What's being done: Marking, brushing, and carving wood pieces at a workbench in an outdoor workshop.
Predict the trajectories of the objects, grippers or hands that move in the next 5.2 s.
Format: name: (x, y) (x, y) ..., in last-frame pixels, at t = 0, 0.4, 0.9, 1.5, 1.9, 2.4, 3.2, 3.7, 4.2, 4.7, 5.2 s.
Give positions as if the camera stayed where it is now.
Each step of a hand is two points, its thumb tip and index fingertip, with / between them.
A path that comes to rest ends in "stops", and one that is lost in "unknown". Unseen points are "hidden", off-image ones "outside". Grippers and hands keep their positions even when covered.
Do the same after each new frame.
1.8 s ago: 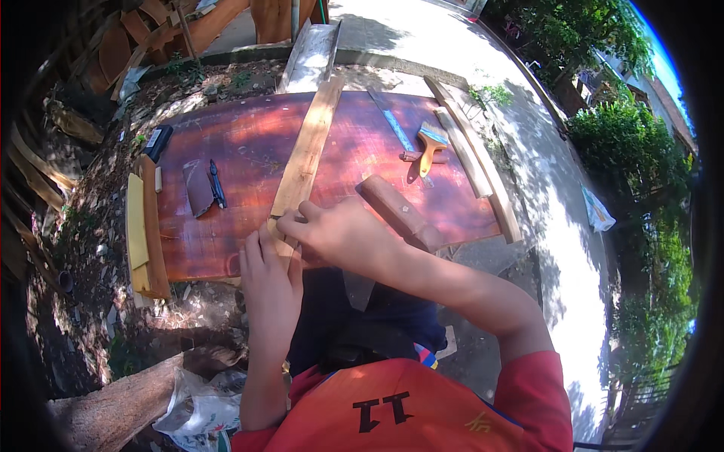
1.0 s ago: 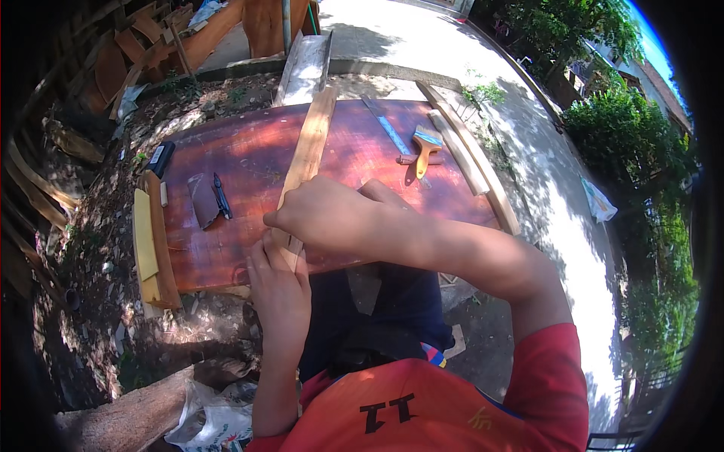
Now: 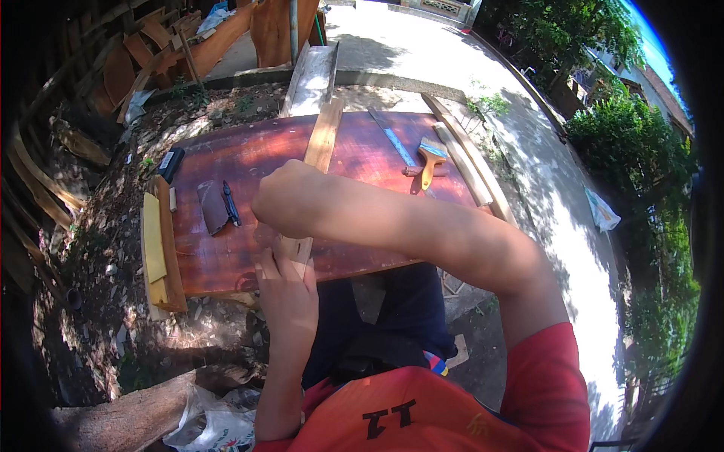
long light wooden plank: (319, 153) (306, 186) (307, 193) (309, 191) (306, 197) (306, 197) (306, 197) (306, 197) (308, 188) stops
small wood-handled chisel: hidden hidden (328, 221) (326, 224) (327, 226) (326, 226) (337, 229) (309, 233) (318, 234) stops
left hand: (310, 264)/(279, 238) (311, 263)/(285, 229) (306, 264)/(284, 230) (304, 253)/(282, 228) (297, 244)/(282, 235) (283, 244)/(277, 245) (263, 246)/(257, 255) (273, 270)/(256, 259) (304, 254)/(289, 230) (302, 254)/(286, 234) (305, 257)/(286, 237)
right hand: (292, 221)/(289, 219) (318, 239)/(305, 220) (336, 230)/(335, 211) (333, 234)/(331, 218) (334, 235)/(329, 219) (339, 234)/(334, 219) (344, 232)/(340, 218) (325, 243)/(324, 229) (330, 242)/(329, 228) (330, 246)/(326, 230) (327, 248)/(326, 234)

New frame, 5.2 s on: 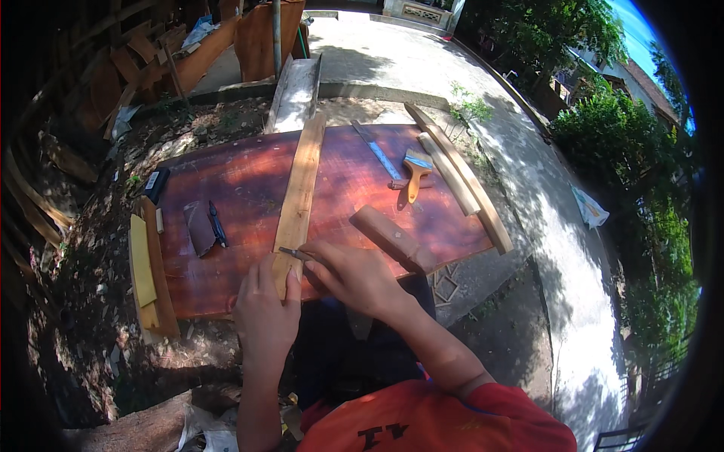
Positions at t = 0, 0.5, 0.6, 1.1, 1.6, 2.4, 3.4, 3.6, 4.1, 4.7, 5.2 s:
long light wooden plank: (297, 205) (299, 222) (300, 222) (301, 220) (299, 218) (303, 217) (304, 224) (304, 224) (301, 224) stops
left hand: (293, 275)/(274, 256) (311, 277)/(277, 257) (311, 279)/(277, 259) stops
right hand: (315, 266)/(314, 251) (323, 257)/(325, 245) (323, 257)/(325, 244) (317, 258)/(316, 249) (316, 265)/(311, 252) (318, 267)/(308, 250) (320, 257)/(319, 249) (322, 258)/(319, 250) (328, 273)/(307, 258) stops

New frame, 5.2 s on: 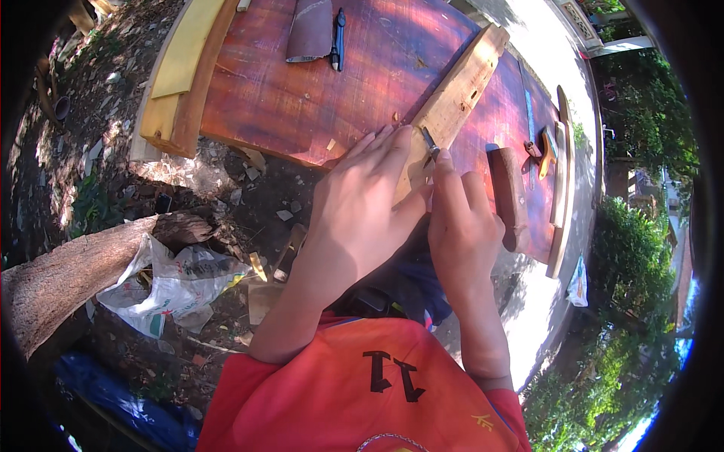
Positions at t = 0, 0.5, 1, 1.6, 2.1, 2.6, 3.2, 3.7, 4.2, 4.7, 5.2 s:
small wood-handled chisel: (437, 154) (437, 153) (451, 153) (474, 155) (463, 160) (460, 176) (455, 196) (463, 206) (469, 201) (443, 202) (466, 181)
left hand: (422, 187)/(408, 126) (422, 184)/(406, 125) (426, 179)/(403, 116) outside/(531, 447) (515, 441)/(521, 430) (484, 242)/(542, 212) (225, 314)/(227, 299) (187, 326)/(189, 315) (271, 339)/(263, 344) (494, 243)/(540, 211) (494, 212)/(495, 200)
right hand: (442, 189)/(441, 158) (437, 176)/(444, 145) (458, 175)/(461, 149) (480, 165)/(479, 151) (465, 168)/(467, 151) (485, 213)/(515, 165) (464, 227)/(480, 185) (471, 234)/(484, 199) (476, 224)/(492, 190) (523, 250)/(535, 214) (516, 215)/(527, 200)

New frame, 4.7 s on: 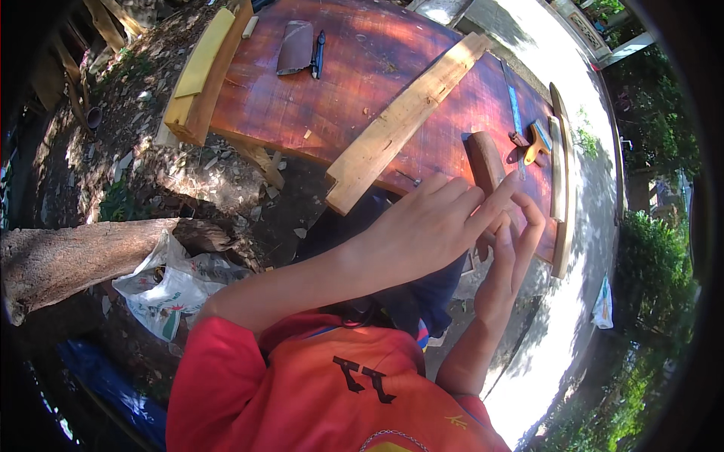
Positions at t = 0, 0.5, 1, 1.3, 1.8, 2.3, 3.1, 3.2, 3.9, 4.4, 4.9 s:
small wood-handled chisel: (416, 183) (439, 164) (440, 158) (446, 152) (435, 145) (443, 153) (430, 126) (441, 135) (450, 147) stops
dark wooden block mallet: (488, 169) (497, 175) (510, 176) (560, 242) (518, 215) (558, 238) (565, 203) (615, 247) (563, 208) (550, 211) (549, 211)
left hand: (473, 222)/(512, 180) (470, 192)/(470, 179) (466, 186)/(468, 165) (471, 174)/(472, 153) (459, 167)/(459, 150) (465, 182)/(469, 160) (459, 146)/(450, 129) (471, 156)/(463, 136) (475, 180)/(477, 154) (466, 179)/(474, 161) (465, 174)/(479, 162)
right hand: (505, 228)/(518, 194) (504, 202)/(518, 190) (513, 201)/(526, 195) (543, 252)/(542, 218) (504, 243)/(522, 209) (553, 254)/(556, 219) (517, 237)/(560, 195) (605, 270)/(616, 207) (554, 243)/(577, 193) (548, 246)/(558, 202) (535, 241)/(551, 209)

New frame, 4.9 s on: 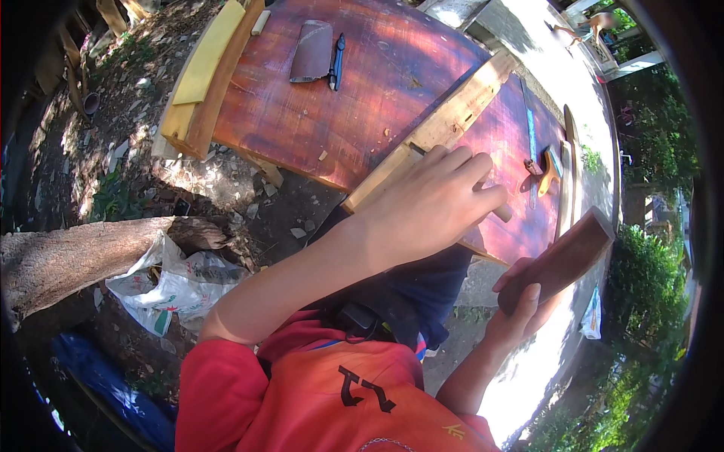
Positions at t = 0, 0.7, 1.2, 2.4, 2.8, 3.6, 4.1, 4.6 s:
small wood-handled chisel: (462, 181) (454, 185) (441, 180) hidden hidden (422, 238) (468, 185) (456, 178)
dark wooden block mallet: (558, 263) (530, 287) (468, 262) (550, 236) (550, 236) (550, 236) (511, 228) (541, 220)
left hand: (479, 212)/(494, 202) (465, 210)/(487, 196) (457, 204)/(479, 189) unknown
right hand: (539, 284)/(556, 249) (489, 294)/(514, 259) (449, 288)/(460, 262) unknown

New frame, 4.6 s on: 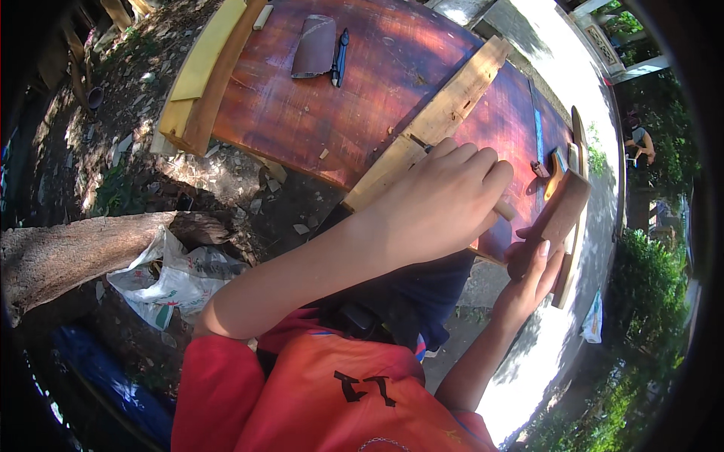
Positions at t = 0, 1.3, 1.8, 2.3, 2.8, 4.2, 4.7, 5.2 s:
small wood-handled chisel: (464, 176) (468, 160) (453, 150) (443, 137) (441, 130) (429, 120) (445, 156) (442, 152)
dark wooden block mallet: (551, 224) (580, 283) (561, 274) (495, 263) (560, 286) (514, 242) (523, 237) (481, 246)
left hand: (482, 208)/(494, 184) (502, 190)/(494, 170) (488, 177)/(480, 160) (477, 161)/(471, 147) (477, 154)/(473, 140) (461, 134)/(455, 128) (461, 175)/(445, 155) (468, 185)/(468, 171)
right hand: (550, 242)/(544, 226) (573, 296)/(563, 258) (552, 271)/(552, 234) (488, 255)/(485, 224) (545, 245)/(534, 218) (508, 224)/(491, 190) (520, 247)/(499, 210) (471, 278)/(463, 228)

